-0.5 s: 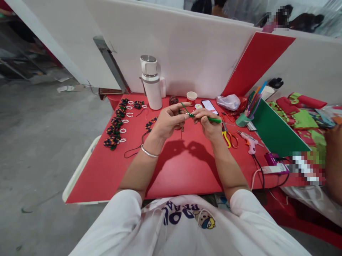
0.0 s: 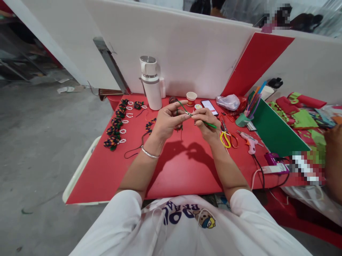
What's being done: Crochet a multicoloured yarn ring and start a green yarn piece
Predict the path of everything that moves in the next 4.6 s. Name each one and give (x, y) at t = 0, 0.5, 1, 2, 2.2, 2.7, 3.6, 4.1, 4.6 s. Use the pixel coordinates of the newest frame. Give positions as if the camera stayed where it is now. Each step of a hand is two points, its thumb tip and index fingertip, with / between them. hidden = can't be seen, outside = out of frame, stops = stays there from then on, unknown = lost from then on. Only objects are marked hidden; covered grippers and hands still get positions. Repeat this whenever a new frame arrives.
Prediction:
green-handled crochet hook: (209, 124) (210, 126) (204, 132) (208, 127) (211, 125) (214, 125) (214, 123) (211, 121) (203, 131)
left hand: (192, 116)/(189, 103) (193, 119)/(190, 104) (194, 117)/(192, 102) (192, 119)/(192, 106) (191, 119)/(191, 107) (188, 119)/(190, 106) (189, 125)/(194, 113) (192, 117)/(189, 106) (195, 116)/(192, 105)
right hand: (196, 123)/(190, 119) (195, 121)/(190, 120) (190, 124)/(187, 119) (195, 126)/(193, 120) (197, 127)/(193, 122) (199, 128)/(197, 121) (205, 126)/(200, 124) (198, 120)/(194, 118) (191, 123)/(188, 118)

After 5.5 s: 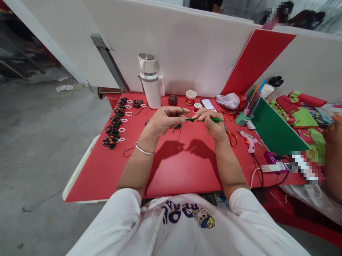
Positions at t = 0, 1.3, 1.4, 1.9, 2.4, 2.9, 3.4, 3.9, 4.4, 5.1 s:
green-handled crochet hook: (212, 120) (213, 119) (213, 119) (214, 121) (216, 123) (210, 128) (205, 131) (214, 126) (214, 121) (207, 124)
left hand: (188, 121)/(189, 113) (191, 123)/(193, 114) (191, 123)/(192, 114) (189, 124)/(191, 116) (189, 123)/(190, 115) (189, 119)/(189, 114) (186, 118)/(189, 108) (186, 120)/(189, 111) (188, 121)/(191, 112) (193, 117)/(189, 105)
right hand: (205, 119)/(197, 121) (207, 117)/(200, 120) (208, 118)/(200, 121) (208, 120)/(200, 125) (205, 122)/(198, 127) (196, 125)/(192, 128) (191, 126)/(186, 123) (202, 125)/(195, 127) (207, 120)/(198, 123) (195, 123)/(190, 121)

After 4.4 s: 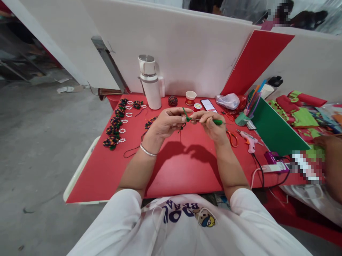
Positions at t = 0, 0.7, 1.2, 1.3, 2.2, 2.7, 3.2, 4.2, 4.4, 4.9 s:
green-handled crochet hook: (213, 122) (207, 124) (204, 130) (209, 127) (214, 125) (217, 123) (216, 126) (207, 124) (205, 128) (205, 128)
left hand: (188, 121)/(191, 113) (193, 117)/(189, 106) (191, 115)/(190, 104) (191, 117)/(190, 104) (187, 119)/(189, 107) (188, 121)/(191, 109) (186, 120)/(191, 110) (192, 116)/(189, 104) (193, 116)/(191, 105) (193, 119)/(192, 105)
right hand: (207, 120)/(198, 123) (194, 123)/(190, 122) (190, 125)/(186, 120) (192, 127)/(190, 119) (200, 127)/(195, 121) (207, 123)/(199, 122) (202, 127)/(197, 125) (196, 123)/(189, 117) (191, 123)/(186, 117) (193, 127)/(188, 119)

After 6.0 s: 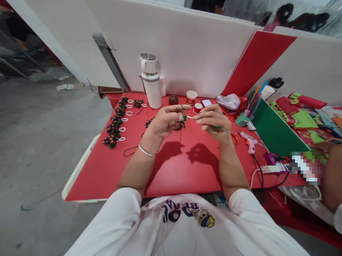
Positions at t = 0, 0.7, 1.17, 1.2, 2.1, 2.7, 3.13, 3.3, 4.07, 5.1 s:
green-handled crochet hook: (214, 127) (211, 122) (210, 121) (210, 121) (211, 121) (215, 120) (215, 123) (215, 123) (209, 130) (213, 123)
green yarn piece: (184, 118) (190, 118) (189, 113) (190, 113) (192, 115) (193, 118) (191, 120) (190, 120) (190, 115) (187, 120)
left hand: (184, 120)/(190, 109) (191, 121)/(194, 110) (189, 115)/(190, 106) (189, 115)/(190, 106) (194, 119)/(192, 107) (193, 120)/(192, 112) (189, 120)/(190, 113) (189, 119)/(190, 113) (189, 117)/(189, 110) (189, 122)/(193, 115)
right hand: (200, 130)/(194, 122) (202, 123)/(194, 119) (199, 120)/(194, 116) (199, 120)/(194, 116) (201, 121)/(194, 117) (207, 120)/(199, 121) (207, 123)/(199, 126) (206, 123)/(198, 127) (195, 125)/(191, 126) (208, 121)/(199, 125)

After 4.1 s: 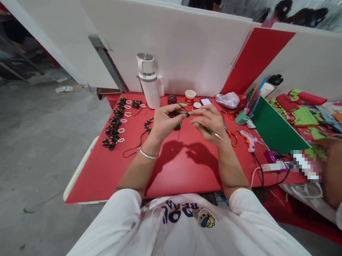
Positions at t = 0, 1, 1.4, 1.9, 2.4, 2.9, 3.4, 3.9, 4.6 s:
green-handled crochet hook: (207, 129) (212, 122) (206, 124) (199, 133) (211, 124) (212, 125) (214, 127) (215, 122) (212, 119)
left hand: (187, 116)/(187, 110) (187, 122)/(191, 114) (188, 111)/(187, 107) (193, 113)/(189, 103) (188, 115)/(187, 105) (186, 116)/(186, 108) (186, 118)/(187, 110) stops
right hand: (193, 124)/(189, 125) (206, 121)/(197, 125) (196, 123)/(190, 124) (187, 124)/(184, 120) (196, 128)/(194, 118) (197, 128)/(194, 120) (198, 129)/(195, 123) (202, 121)/(197, 118) (203, 120)/(196, 116)

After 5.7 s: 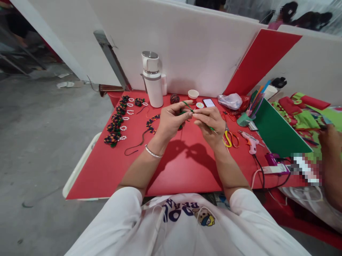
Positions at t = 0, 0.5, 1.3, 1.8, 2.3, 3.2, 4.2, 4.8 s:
green-handled crochet hook: (209, 127) (214, 125) (219, 125) (220, 122) (209, 129) (218, 126) (214, 124) (214, 127)
left hand: (197, 113)/(192, 103) (195, 116)/(194, 106) (191, 118)/(193, 108) (192, 118)/(193, 108) (200, 114)/(194, 101) (189, 115)/(191, 105) (200, 120)/(198, 111) (199, 116)/(197, 107)
right hand: (195, 123)/(191, 117) (197, 127)/(197, 118) (203, 129)/(201, 120) (207, 124)/(202, 118) (196, 124)/(193, 117) (201, 127)/(200, 120) (201, 125)/(195, 119) (199, 125)/(195, 117)

